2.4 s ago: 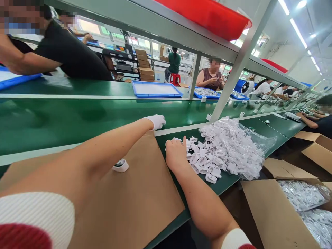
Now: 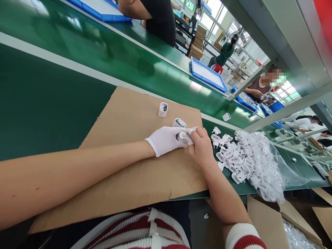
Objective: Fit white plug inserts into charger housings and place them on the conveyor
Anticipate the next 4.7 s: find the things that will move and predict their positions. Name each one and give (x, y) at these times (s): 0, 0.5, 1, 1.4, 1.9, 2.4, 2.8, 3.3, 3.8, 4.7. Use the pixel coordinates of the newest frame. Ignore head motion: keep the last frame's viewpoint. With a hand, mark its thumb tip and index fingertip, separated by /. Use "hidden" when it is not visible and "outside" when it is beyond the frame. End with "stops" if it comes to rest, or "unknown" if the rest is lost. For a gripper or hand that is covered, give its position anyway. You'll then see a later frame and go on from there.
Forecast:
white charger housing: (163, 109) (163, 109) (163, 109) (163, 109) (162, 110) (172, 124) (181, 143) (180, 139) (179, 139) (148, 76)
white charger housing: (185, 139) (186, 141) (177, 91) (161, 84) (18, 14) stops
white plug insert: (185, 136) (190, 138) (182, 88) (165, 78) (144, 70) stops
white plug insert: hidden hidden hidden hidden (214, 138) (213, 142) (204, 135) (196, 137) (182, 138) (148, 70)
right hand: (193, 143)/(188, 142) (191, 143)/(186, 141) (211, 130)/(213, 124) (214, 135)/(209, 128) (207, 136)/(199, 132) (201, 141)/(201, 140) (200, 131)/(198, 135) (192, 133)/(193, 131) (186, 139)/(184, 142) (216, 139)/(213, 137)

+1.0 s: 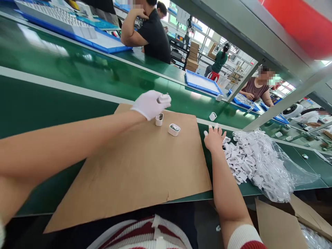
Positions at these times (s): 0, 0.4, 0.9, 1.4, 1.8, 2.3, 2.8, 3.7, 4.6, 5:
white charger housing: (159, 120) (159, 120) (158, 120) (165, 130) (175, 147) (172, 143) (170, 142) (144, 92) (124, 89) (124, 89)
white charger housing: (164, 101) (151, 97) (47, 65) stops
white charger housing: (213, 116) (213, 116) (213, 116) (213, 116) (213, 116) (213, 116) (213, 116) (213, 116) (188, 136) (179, 143)
white plug insert: (165, 98) (151, 92) (133, 88) (133, 88) (133, 88) (133, 88) (133, 88) (133, 88) (133, 88) hidden
white plug insert: hidden hidden (200, 138) (200, 142) (191, 136) (171, 134) (162, 138) (143, 87) (123, 84) (123, 84)
white plug insert: hidden hidden hidden hidden hidden hidden hidden (208, 141) (197, 137) (193, 136)
left hand: (168, 106)/(161, 109) (166, 111)/(167, 102) (157, 124)/(160, 120) (164, 134)/(158, 133) (177, 153)/(177, 146) (178, 147)/(176, 144) (181, 147)/(177, 146) (150, 95)/(145, 96) unknown
right hand: (207, 133)/(209, 127) (211, 138)/(206, 132) (204, 139)/(195, 136) (198, 144)/(198, 144) (195, 135)/(195, 139) (186, 136)/(187, 135) (181, 143)/(179, 146) (213, 142)/(210, 140) (193, 136)/(195, 132) (192, 137)/(191, 133)

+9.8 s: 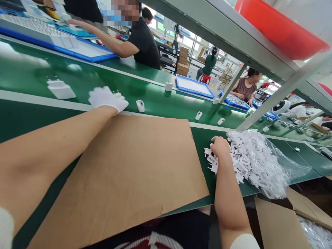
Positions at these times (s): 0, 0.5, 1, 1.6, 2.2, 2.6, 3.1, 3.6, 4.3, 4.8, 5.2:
white charger housing: (118, 98) (107, 101) (107, 101) (107, 101) (107, 101) (107, 101) (107, 101) (107, 101) (107, 101) hidden hidden
white charger housing: (141, 106) (149, 106) (181, 143) (179, 143) (175, 142) (177, 142) (167, 127) (131, 117) (49, 92) stops
white charger housing: (199, 116) (199, 116) (199, 116) (199, 116) (199, 116) (199, 116) (199, 116) (199, 116) (140, 102) (178, 145) (177, 142)
white plug insert: (117, 95) (104, 96) (104, 96) (104, 96) (104, 96) (104, 96) (104, 96) (104, 96) hidden hidden hidden
white plug insert: (214, 140) (216, 138) (194, 149) (185, 142) (168, 141) (175, 140) (168, 125) (125, 112) (44, 87) stops
white plug insert: hidden hidden hidden hidden hidden hidden hidden (205, 146) (187, 144) (191, 138) (187, 139)
left hand: (135, 96)/(118, 91) (156, 111)/(151, 109) (184, 147)/(182, 142) (184, 148)/(182, 144) (187, 147)/(178, 147) (185, 146)/(179, 147) (173, 128)/(167, 131) (144, 95)/(127, 86) (144, 105)/(137, 103) (180, 148)/(177, 145) (182, 147)/(182, 142)
right hand: (213, 146)/(212, 142) (208, 143)/(207, 132) (190, 140)/(196, 137) (193, 142)/(192, 140) (187, 144)/(180, 138) (190, 148)/(181, 144) (194, 145)/(196, 138) (206, 147)/(204, 143) (182, 147)/(185, 143) (187, 137)/(190, 135) (183, 138)/(186, 134)

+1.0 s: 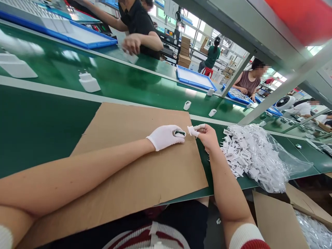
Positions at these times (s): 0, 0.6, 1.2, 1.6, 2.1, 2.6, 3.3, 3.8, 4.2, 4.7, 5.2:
white charger housing: (179, 134) (177, 133) (173, 132) (174, 130) (162, 112) (118, 96) (19, 60) stops
white charger housing: (187, 105) (187, 105) (187, 105) (187, 105) (187, 105) (187, 105) (134, 84) (176, 135) (174, 132) (172, 131) (168, 129)
white plug insert: (192, 131) (182, 128) (162, 124) (172, 124) (164, 108) (113, 89) (11, 52) stops
white plug insert: hidden hidden hidden hidden hidden (209, 136) (192, 137) (191, 130) (179, 128) (187, 129) (171, 128)
left hand: (183, 140)/(181, 135) (183, 140)/(182, 136) (186, 139)/(177, 139) (184, 138)/(179, 139) (172, 120)/(166, 122) (142, 84)/(124, 73) (142, 94)/(134, 93) (179, 139)/(176, 137) (182, 139)/(181, 135) stops
right hand: (190, 132)/(196, 129) (192, 135)/(192, 132) (186, 136)/(179, 130) (189, 140)/(180, 136) (194, 138)/(196, 130) (206, 141)/(204, 136) (182, 139)/(185, 135) (186, 128)/(189, 127) (183, 129)/(186, 126) (190, 132)/(190, 129) (183, 132)/(180, 128)

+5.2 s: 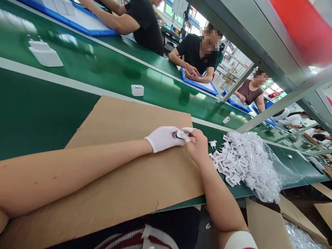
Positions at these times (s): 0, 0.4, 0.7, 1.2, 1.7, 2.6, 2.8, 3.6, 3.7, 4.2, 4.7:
white charger housing: (178, 136) (176, 134) (176, 135) (178, 135) (182, 137) (120, 71) stops
white charger housing: (137, 90) (137, 90) (137, 90) (137, 90) (137, 90) hidden hidden (179, 135) (179, 136) (178, 136) (176, 135)
white plug insert: (182, 135) (186, 137) (182, 134) (181, 135) (184, 135) (119, 64) stops
white plug insert: hidden hidden hidden hidden hidden (206, 137) (199, 137) (191, 138) (188, 141) (188, 132) (180, 136)
left hand: (185, 142)/(180, 139) (183, 145)/(184, 137) (183, 141)/(182, 139) (183, 141)/(181, 139) (180, 139)/(177, 139) (115, 69)/(82, 50) (92, 69)/(66, 60) (179, 143)/(183, 128) (175, 142)/(183, 130) (181, 143)/(179, 137) (185, 141)/(182, 139)
right hand: (186, 136)/(183, 131) (183, 136)/(186, 133) (187, 136)/(183, 133) (187, 141)/(183, 140) (187, 142)/(180, 138) (207, 141)/(202, 134) (199, 138)/(197, 129) (188, 138)/(188, 134) (187, 141)/(187, 139) (189, 132)/(189, 127) (188, 142)/(180, 136)

